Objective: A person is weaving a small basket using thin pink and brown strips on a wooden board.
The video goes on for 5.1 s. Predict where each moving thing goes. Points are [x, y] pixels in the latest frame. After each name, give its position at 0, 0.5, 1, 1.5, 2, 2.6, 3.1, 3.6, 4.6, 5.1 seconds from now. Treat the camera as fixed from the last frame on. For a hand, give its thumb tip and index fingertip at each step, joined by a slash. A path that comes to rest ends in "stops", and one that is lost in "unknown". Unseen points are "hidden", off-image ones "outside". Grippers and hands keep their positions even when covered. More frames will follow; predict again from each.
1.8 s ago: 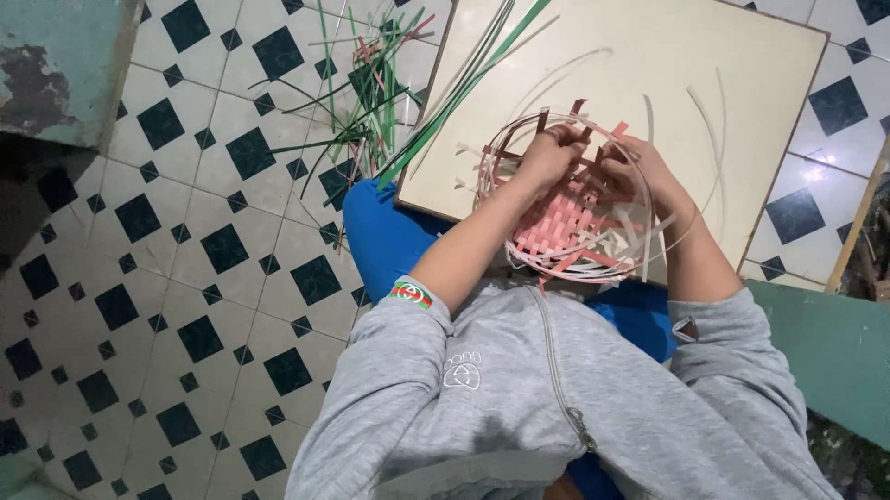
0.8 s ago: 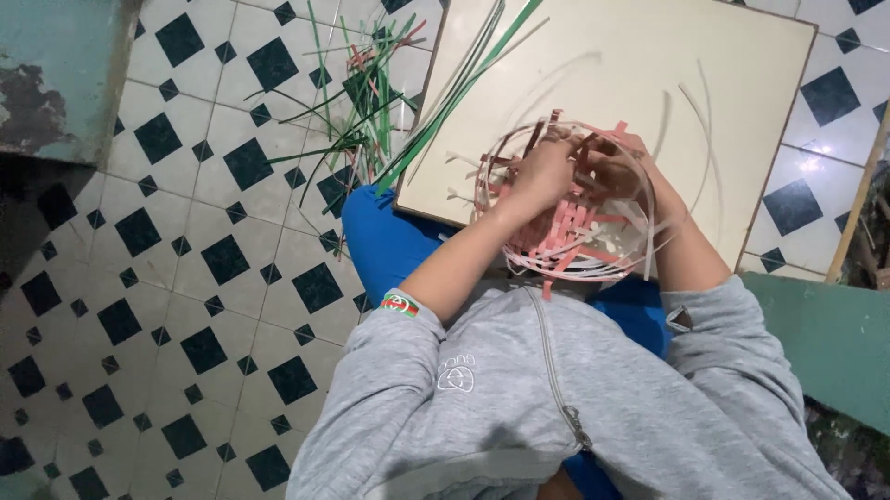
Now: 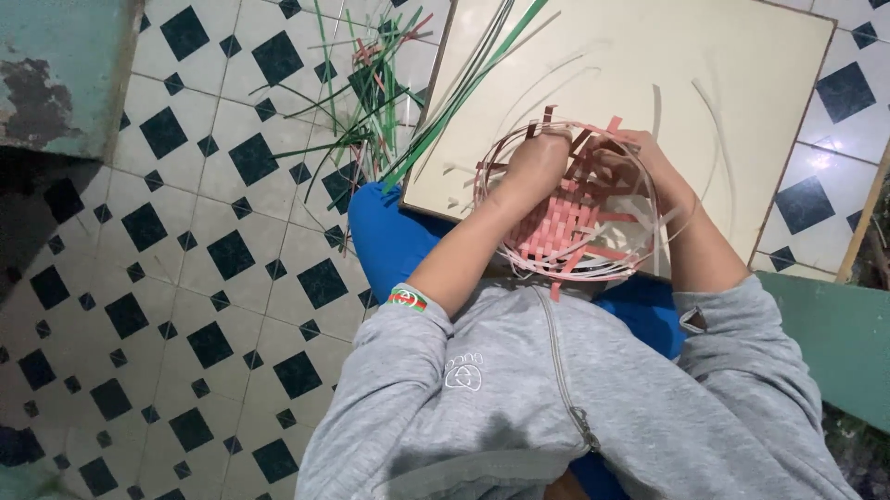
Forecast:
left hand: [556, 156]/[556, 166] [558, 154]/[561, 156] [547, 179]/[557, 138] [567, 223]/[564, 202] [568, 228]/[560, 203] [568, 229]/[562, 205] [575, 224]/[560, 210] [553, 233]/[565, 211] [566, 221]/[563, 208] [569, 217]/[568, 215]
right hand: [589, 157]/[591, 153] [588, 152]/[591, 147] [579, 152]/[580, 150] [574, 156]/[578, 157] [578, 161]/[573, 157] [576, 141]/[586, 131] [594, 150]/[595, 145] [586, 144]/[597, 140] [585, 146]/[595, 151] [576, 131]/[584, 132]

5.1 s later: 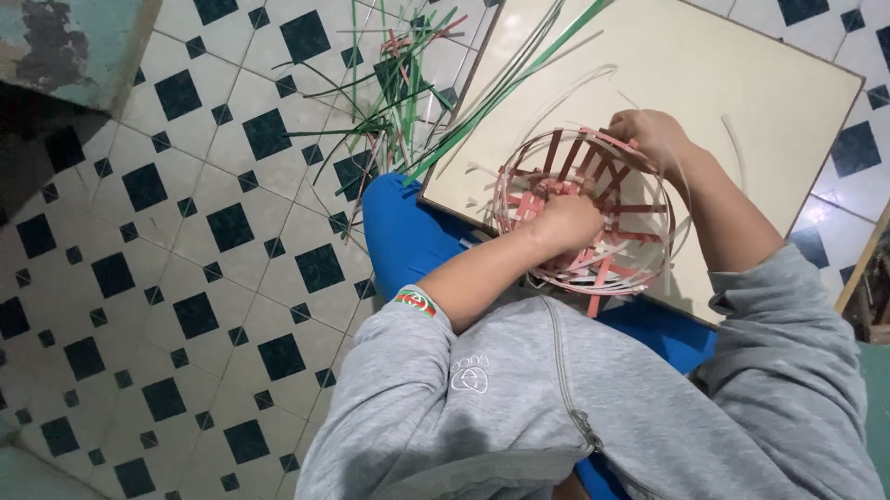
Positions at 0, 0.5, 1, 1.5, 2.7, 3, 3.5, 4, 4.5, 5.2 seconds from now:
left hand: [582, 234]/[581, 232] [574, 243]/[575, 231] [571, 232]/[571, 205] [570, 244]/[568, 203] [567, 251]/[568, 212] [560, 245]/[567, 199] [577, 247]/[562, 198] [568, 238]/[555, 198] [575, 231]/[558, 194] [585, 203]/[553, 160]
right hand: [605, 149]/[609, 152] [604, 157]/[605, 155] [608, 164]/[599, 154] [608, 160]/[603, 155] [581, 160]/[575, 160] [571, 172]/[573, 174] [573, 168]/[564, 170] [578, 159]/[569, 163] [580, 155]/[572, 151] [588, 149]/[582, 149]

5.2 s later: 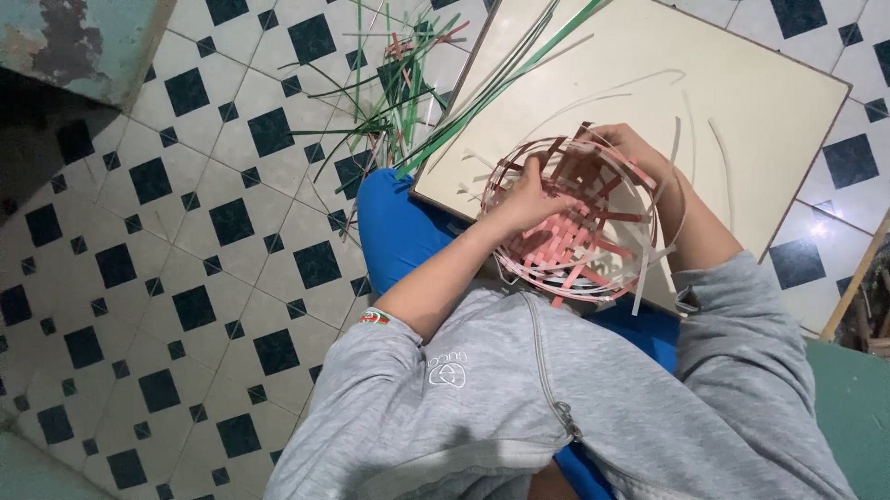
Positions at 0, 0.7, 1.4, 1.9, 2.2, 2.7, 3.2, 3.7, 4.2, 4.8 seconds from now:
pink woven strip basket: [570, 221] [569, 223] [560, 224] [561, 226] [565, 224] [562, 227] [571, 220] [568, 227] [580, 212] [600, 177]
left hand: [573, 202]/[544, 160] [565, 206]/[545, 167] [551, 193]/[548, 180] [550, 193]/[551, 177] [554, 199]/[552, 176] [556, 204]/[551, 182] [584, 203]/[562, 180] [562, 217]/[549, 193] [557, 229]/[570, 176] [554, 226]/[550, 242]
right hand: [577, 150]/[572, 150] [574, 148]/[571, 157] [582, 160]/[584, 153] [588, 184]/[590, 176] [588, 177]/[595, 181] [580, 181]/[585, 180] [671, 222]/[663, 220] [642, 283]/[640, 278] [674, 255]/[682, 236] [723, 281]/[731, 272]

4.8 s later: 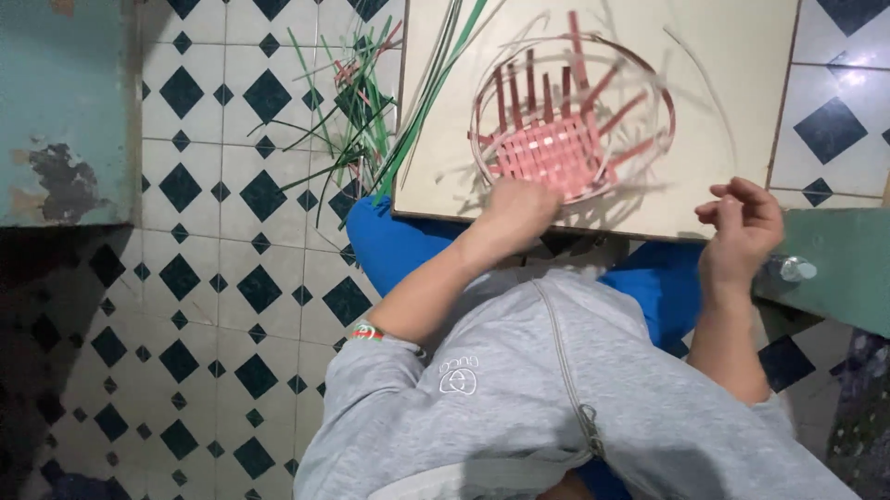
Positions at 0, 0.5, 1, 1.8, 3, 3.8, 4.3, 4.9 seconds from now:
pink woven strip basket: [563, 133] [572, 141] [575, 138] [581, 136] [572, 143] [574, 145] [575, 143] [573, 138]
left hand: [536, 199]/[537, 216] [601, 257]/[595, 201] [587, 186]/[602, 153] [587, 190]/[603, 162] [587, 194]/[601, 169] [583, 193]/[601, 169] [589, 195]/[602, 166] [583, 196]/[596, 163]
right hand: [727, 194]/[733, 183] [660, 186]/[665, 184] [662, 170]/[664, 173] [661, 179]/[649, 177] [621, 174]/[629, 185] [641, 181]/[635, 195] [636, 186]/[643, 183] [638, 177]/[637, 177]

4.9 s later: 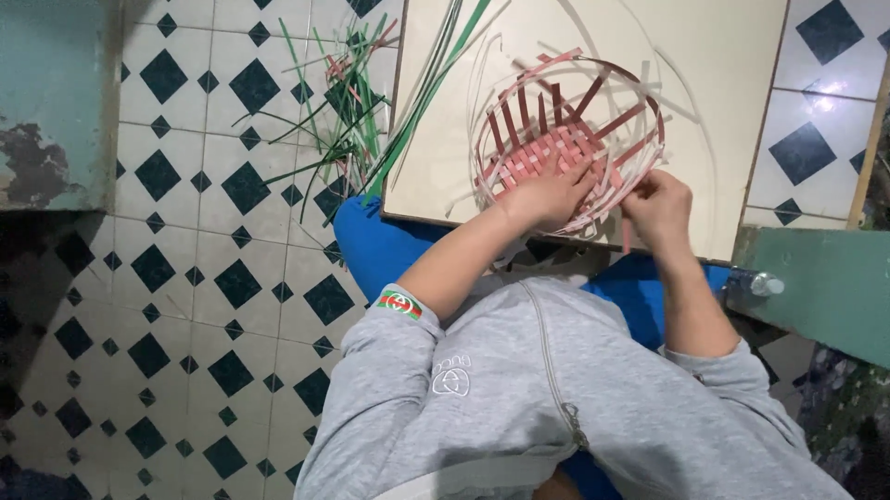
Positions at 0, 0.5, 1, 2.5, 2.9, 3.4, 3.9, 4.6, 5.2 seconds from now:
pink woven strip basket: [565, 150] [564, 153] [568, 154] [559, 162] [555, 160] [564, 157] [574, 159] [527, 165] [530, 163]
left hand: [571, 207]/[585, 176] [577, 219]/[596, 170] [597, 190]/[596, 166] [583, 184]/[595, 156] [580, 182]/[593, 158] [577, 200]/[591, 169] [533, 138]/[535, 111] [470, 152]/[449, 117] [553, 131]/[555, 116]
right hand: [625, 192]/[624, 191] [633, 199]/[628, 208] [636, 180]/[636, 185] [625, 123]/[636, 111] [643, 120]/[649, 118] [658, 112]/[675, 89] [684, 163]/[688, 147] [623, 183]/[641, 155] [688, 172]/[688, 159]

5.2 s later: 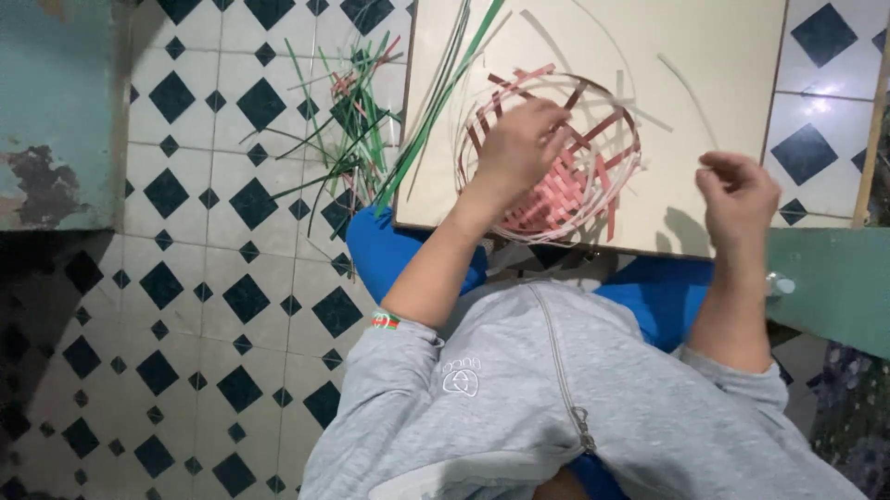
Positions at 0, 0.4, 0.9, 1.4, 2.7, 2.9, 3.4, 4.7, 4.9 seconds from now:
pink woven strip basket: [548, 165] [552, 158] [552, 162] [550, 163] [551, 157] [548, 153] [550, 163] [554, 166] [564, 155]
left hand: [571, 133]/[572, 118] [545, 200]/[551, 204] [552, 203]/[550, 202] [542, 203]/[545, 207] [563, 216]/[559, 199] [569, 206]/[566, 191] [478, 153]/[468, 124] [555, 236]/[604, 215] [599, 219]/[616, 189]
right hand: [705, 170]/[704, 158] [658, 72]/[655, 54] [654, 53]/[650, 36] [627, 71]/[613, 69] [624, 179]/[622, 174] [629, 165]/[630, 163] [610, 209]/[621, 179] [652, 144]/[658, 122] [663, 161]/[676, 141]

